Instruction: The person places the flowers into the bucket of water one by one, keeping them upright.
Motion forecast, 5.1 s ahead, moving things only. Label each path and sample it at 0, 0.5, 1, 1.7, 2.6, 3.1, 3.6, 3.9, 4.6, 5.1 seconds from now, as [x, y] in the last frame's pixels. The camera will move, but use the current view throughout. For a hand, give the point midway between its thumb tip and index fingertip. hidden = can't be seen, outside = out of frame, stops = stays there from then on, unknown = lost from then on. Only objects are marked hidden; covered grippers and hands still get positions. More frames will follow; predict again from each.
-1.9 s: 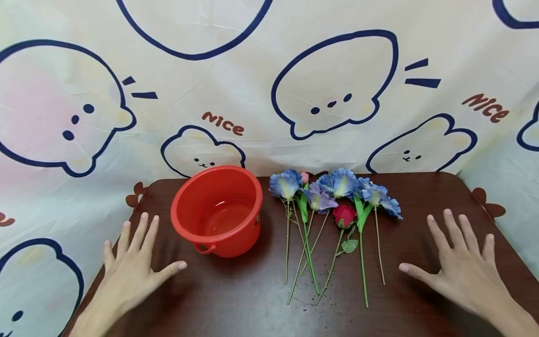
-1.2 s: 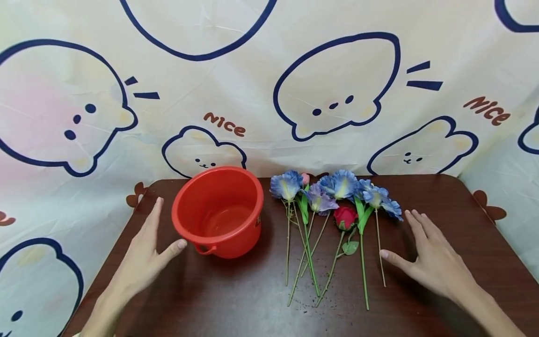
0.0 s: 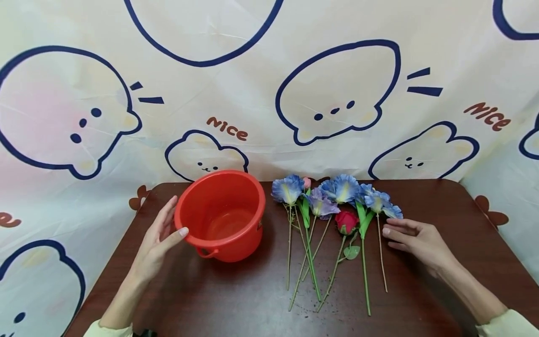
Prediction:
blue iris flower: [378, 206] [378, 206] [377, 206] [382, 197] [355, 163] [319, 141] [278, 130] [259, 121] [232, 114] [210, 141]
right hand: [378, 226] [374, 227] [370, 233] [378, 224] [352, 196] [318, 178] [278, 167] [259, 161] [231, 151] [211, 170]

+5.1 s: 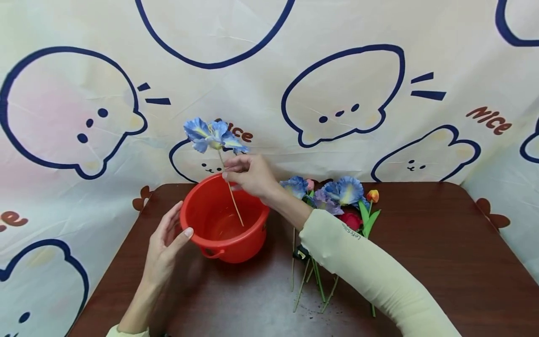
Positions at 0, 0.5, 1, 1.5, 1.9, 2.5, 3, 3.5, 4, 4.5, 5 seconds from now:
blue iris flower: [216, 141] [204, 159] [204, 171] stops
right hand: [217, 171] [209, 186] [209, 194] [210, 196] [210, 197] [234, 186] [282, 183] [299, 192] [298, 201] [293, 209] [289, 217]

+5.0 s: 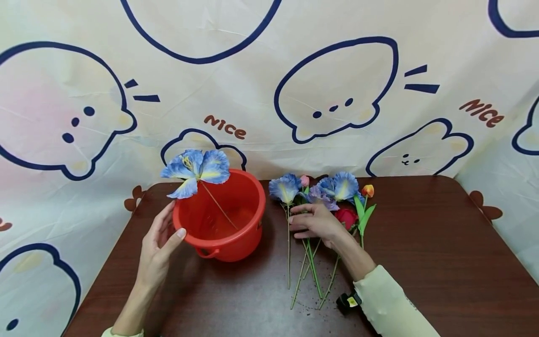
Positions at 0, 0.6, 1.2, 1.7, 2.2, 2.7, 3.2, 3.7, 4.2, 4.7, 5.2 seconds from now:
blue iris flower: [286, 192] [273, 201] [270, 202] [270, 202] [273, 195] [279, 179] [287, 166] [288, 151] [268, 118] [233, 110] [223, 111]
right hand: [284, 215] [281, 223] [268, 232] [265, 233] [268, 226] [275, 211] [282, 201] [282, 193] [263, 169] [235, 163] [222, 155]

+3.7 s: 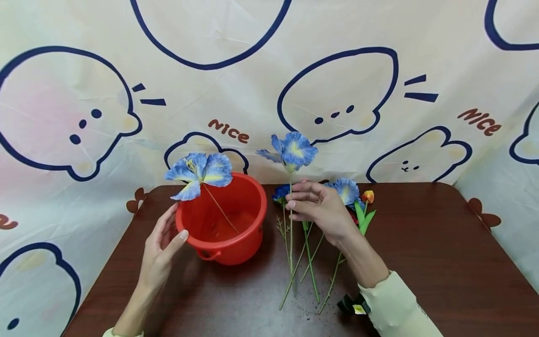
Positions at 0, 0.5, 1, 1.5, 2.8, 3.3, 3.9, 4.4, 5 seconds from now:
blue iris flower: [291, 155] [272, 123] [238, 114] [228, 116] [232, 139] [229, 143] [224, 150] [227, 156] [227, 157]
right hand: [284, 196] [266, 172] [239, 166] [226, 158] [226, 169] [226, 173] [220, 179] [227, 178] [264, 175]

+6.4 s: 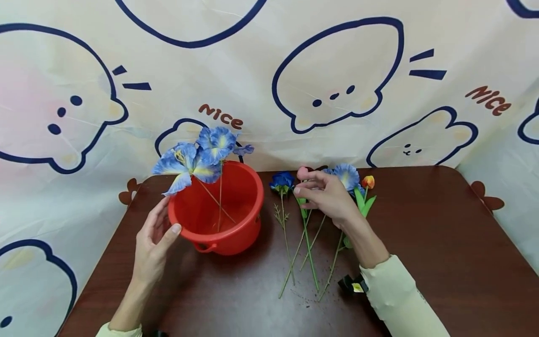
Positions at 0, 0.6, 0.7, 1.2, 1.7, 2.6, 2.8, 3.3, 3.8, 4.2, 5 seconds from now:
dark blue rose: [281, 184] [281, 184] [281, 184] [281, 184] [281, 184] [281, 186] [284, 173] [286, 157] [288, 149] [292, 131] [239, 56]
right hand: [292, 183] [292, 185] [291, 186] [285, 193] [279, 203] [275, 211] [278, 204] [279, 192] [281, 186] [282, 175] [238, 125]

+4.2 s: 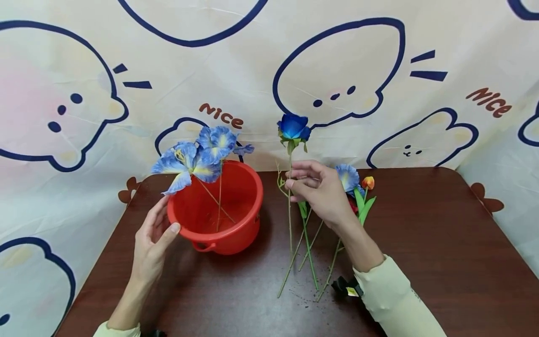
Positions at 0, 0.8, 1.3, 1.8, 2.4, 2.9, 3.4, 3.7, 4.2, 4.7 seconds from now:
dark blue rose: [293, 131] [240, 55] [206, 75] [176, 116] [161, 150] [165, 160] [171, 165] stops
right hand: [282, 175] [238, 124] [210, 137] [187, 166] [180, 190] [185, 198] [190, 196] [195, 187] [233, 172] [281, 174]

